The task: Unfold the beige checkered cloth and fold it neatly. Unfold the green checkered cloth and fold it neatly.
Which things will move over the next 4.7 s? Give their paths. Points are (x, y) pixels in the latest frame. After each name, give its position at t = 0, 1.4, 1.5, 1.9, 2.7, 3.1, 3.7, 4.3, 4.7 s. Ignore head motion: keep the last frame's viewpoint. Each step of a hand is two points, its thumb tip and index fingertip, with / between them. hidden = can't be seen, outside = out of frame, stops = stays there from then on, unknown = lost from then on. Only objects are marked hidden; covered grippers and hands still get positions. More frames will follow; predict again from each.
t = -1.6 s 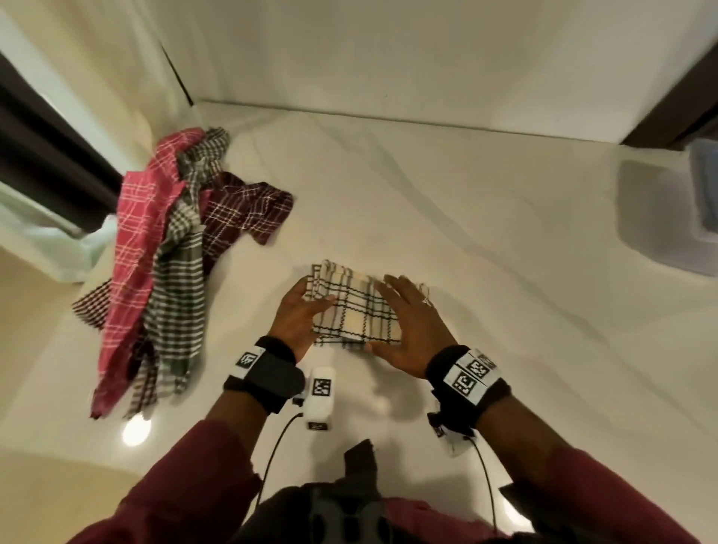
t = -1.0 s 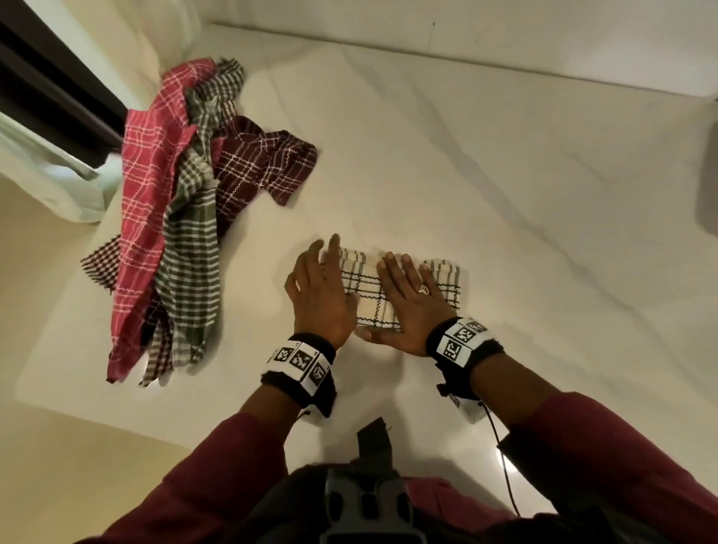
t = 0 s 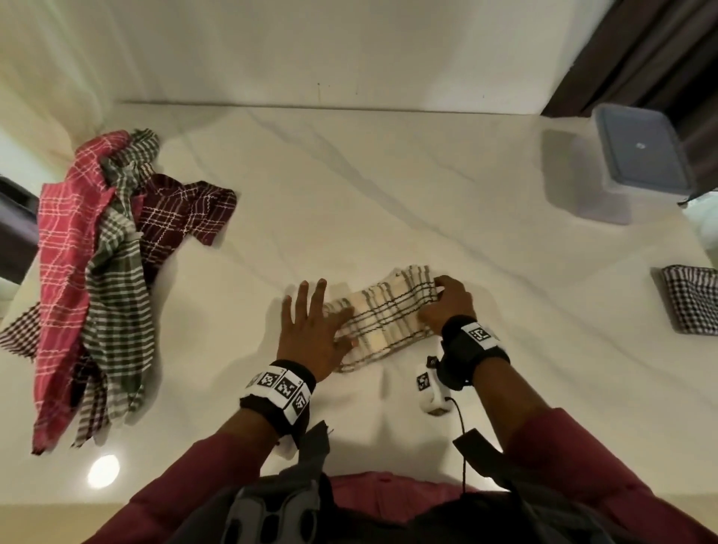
beige checkered cloth: (381, 319) (450, 332) (495, 328) (605, 309) (633, 287) stops
green checkered cloth: (118, 286) (118, 286) (118, 286) (118, 286) (118, 286) (118, 286) (118, 286) (118, 286) (55, 280)
left hand: (359, 339)/(352, 307) (449, 345)/(419, 307) (486, 338)/(447, 293) (622, 355)/(621, 314) (584, 341)/(572, 303) (359, 360)/(339, 339) (107, 380)/(53, 362) (142, 388)/(68, 364) (133, 387)/(59, 361)
right hand: (420, 312)/(435, 281) (466, 337)/(483, 325) (515, 331)/(534, 319) (661, 318)/(678, 299) (617, 318)/(600, 302) (385, 348)/(376, 339) (150, 351)/(131, 330) (115, 319)/(135, 295) (28, 238)/(41, 249)

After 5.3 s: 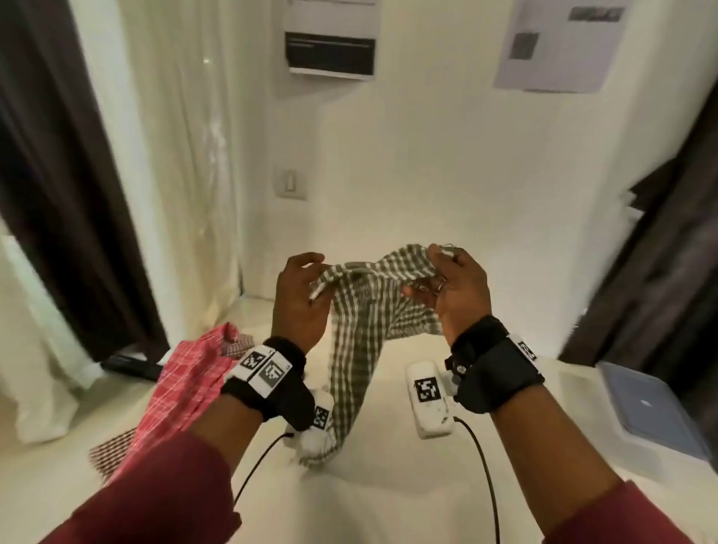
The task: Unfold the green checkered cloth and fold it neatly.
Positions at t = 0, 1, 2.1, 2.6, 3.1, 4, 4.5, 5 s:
green checkered cloth: (361, 320) (488, 341) (441, 451) (429, 459) (426, 452) (428, 450) (437, 477) (434, 483)
left hand: (339, 281)/(335, 266) (428, 197)/(441, 206) (385, 521)/(386, 496) (386, 420)/(382, 392) (393, 373)/(390, 354) (397, 429)/(395, 369) (395, 472)/(394, 402) (385, 527)/(384, 423)
right hand: (428, 252)/(431, 260) (583, 252)/(572, 245) (460, 524)/(470, 516) (417, 426)/(423, 379) (402, 430)/(402, 372) (417, 430)/(417, 373) (401, 501)/(402, 418) (455, 528)/(480, 458)

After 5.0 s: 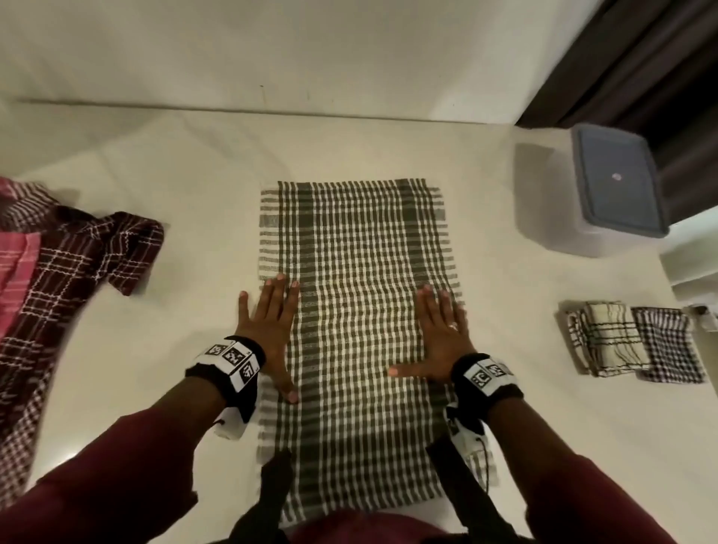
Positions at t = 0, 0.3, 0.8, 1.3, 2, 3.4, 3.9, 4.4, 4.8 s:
green checkered cloth: (361, 331) (354, 338) (356, 336) (368, 365) (370, 411) (352, 293) (352, 290) (344, 288) (339, 295)
left hand: (305, 400)/(290, 278) (304, 443)/(299, 327) outside/(291, 402) outside/(314, 469) outside (260, 223)/(256, 230) (262, 220)/(254, 223) (305, 372)/(300, 345) (280, 367)/(279, 361)
right hand: (386, 376)/(415, 291) (351, 469)/(371, 343) (321, 501)/(348, 410) outside/(448, 485) outside (426, 221)/(428, 213) (423, 213)/(426, 212) (369, 361)/(371, 332) (406, 365)/(404, 360)

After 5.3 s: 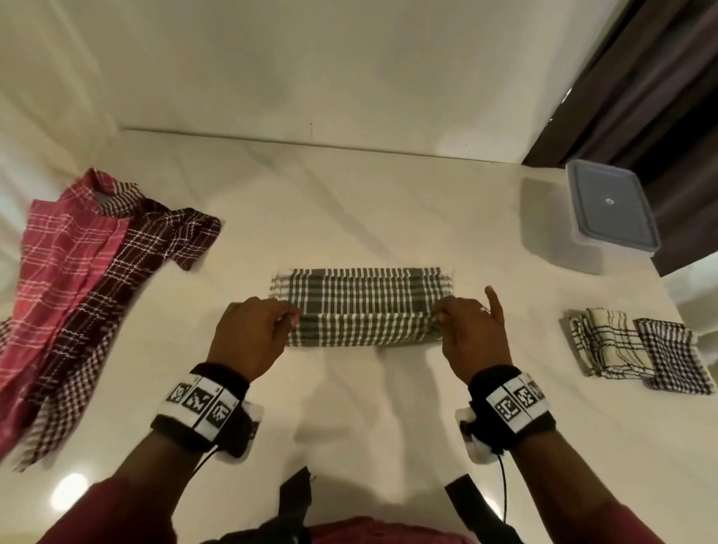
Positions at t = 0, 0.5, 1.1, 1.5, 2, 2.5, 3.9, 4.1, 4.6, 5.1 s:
green checkered cloth: (361, 306) (361, 297) (366, 297) (369, 304) (360, 346) (320, 348) (370, 327) (363, 331) (375, 341) (377, 337)
left hand: (296, 317)/(297, 317) (302, 264)/(308, 267) (334, 307)/(322, 273) (341, 321)/(318, 276) (348, 386)/(331, 336) (340, 395)/(331, 372) (403, 354)/(391, 327) (393, 361)/(387, 339) (379, 368)/(378, 322) (392, 381)/(388, 335)
right hand: (449, 316)/(436, 316) (425, 265)/(412, 264) (329, 314)/(343, 276) (399, 309)/(434, 272) (432, 362)/(461, 339) (338, 347)/(348, 319) (388, 343)/(380, 347) (388, 321)/(375, 338) (379, 335)/(388, 350) (396, 345)/(407, 345)

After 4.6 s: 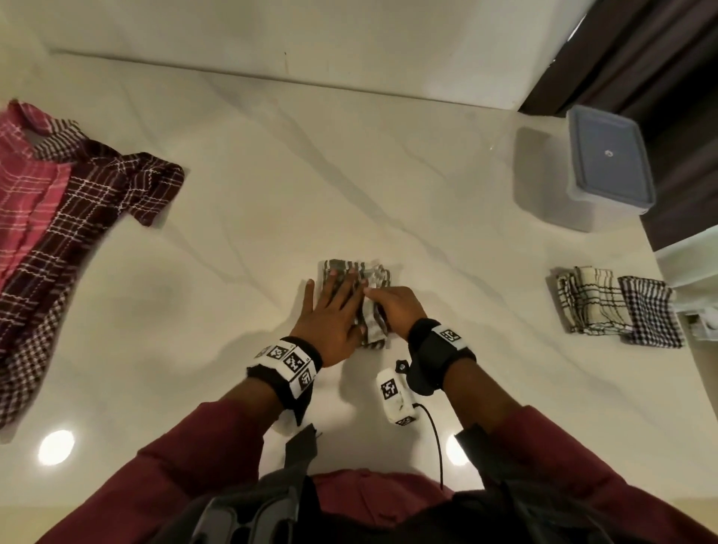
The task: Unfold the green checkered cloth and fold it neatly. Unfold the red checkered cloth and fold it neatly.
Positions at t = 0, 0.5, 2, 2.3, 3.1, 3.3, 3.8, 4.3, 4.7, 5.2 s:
green checkered cloth: (359, 298) (360, 294) (692, 426) (689, 382) hidden hidden hidden hidden hidden hidden
red checkered cloth: (25, 202) (25, 202) (25, 202) (25, 202) (25, 202) (25, 202) (17, 223) outside (235, 113) (418, 117)
left hand: (363, 326)/(362, 279) (377, 339)/(372, 292) (590, 423)/(607, 367) (554, 405)/(560, 356) (104, 384)/(72, 352) (27, 398)/outside outside outside unknown
right hand: (363, 293)/(373, 307) (380, 302)/(392, 302) (651, 433)/(671, 411) (636, 380)/(651, 355) (181, 374)/(179, 356) (120, 371)/(115, 354) outside outside outside outside

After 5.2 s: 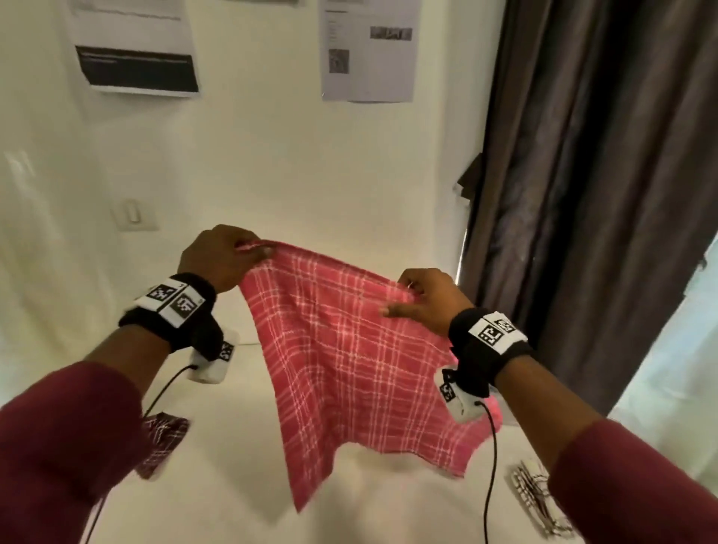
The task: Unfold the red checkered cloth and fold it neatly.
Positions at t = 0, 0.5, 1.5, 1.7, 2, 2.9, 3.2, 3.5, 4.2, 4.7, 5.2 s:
red checkered cloth: (353, 365) (339, 306) (356, 512) (356, 512) (356, 512) (356, 512) (356, 512) (351, 517) (360, 507) (352, 513) outside
left hand: (274, 247)/(264, 256) (219, 268)/(222, 258) outside (281, 512)/(279, 492) (296, 466)/(289, 403) (290, 519)/(286, 437) outside/(277, 470) outside/(276, 468) outside outside outside
right hand: (379, 311)/(405, 301) (444, 296)/(437, 284) outside (360, 489)/(369, 471) (305, 479)/(309, 401) outside/(320, 453) outside/(301, 497) (406, 519)/(432, 462) outside outside outside

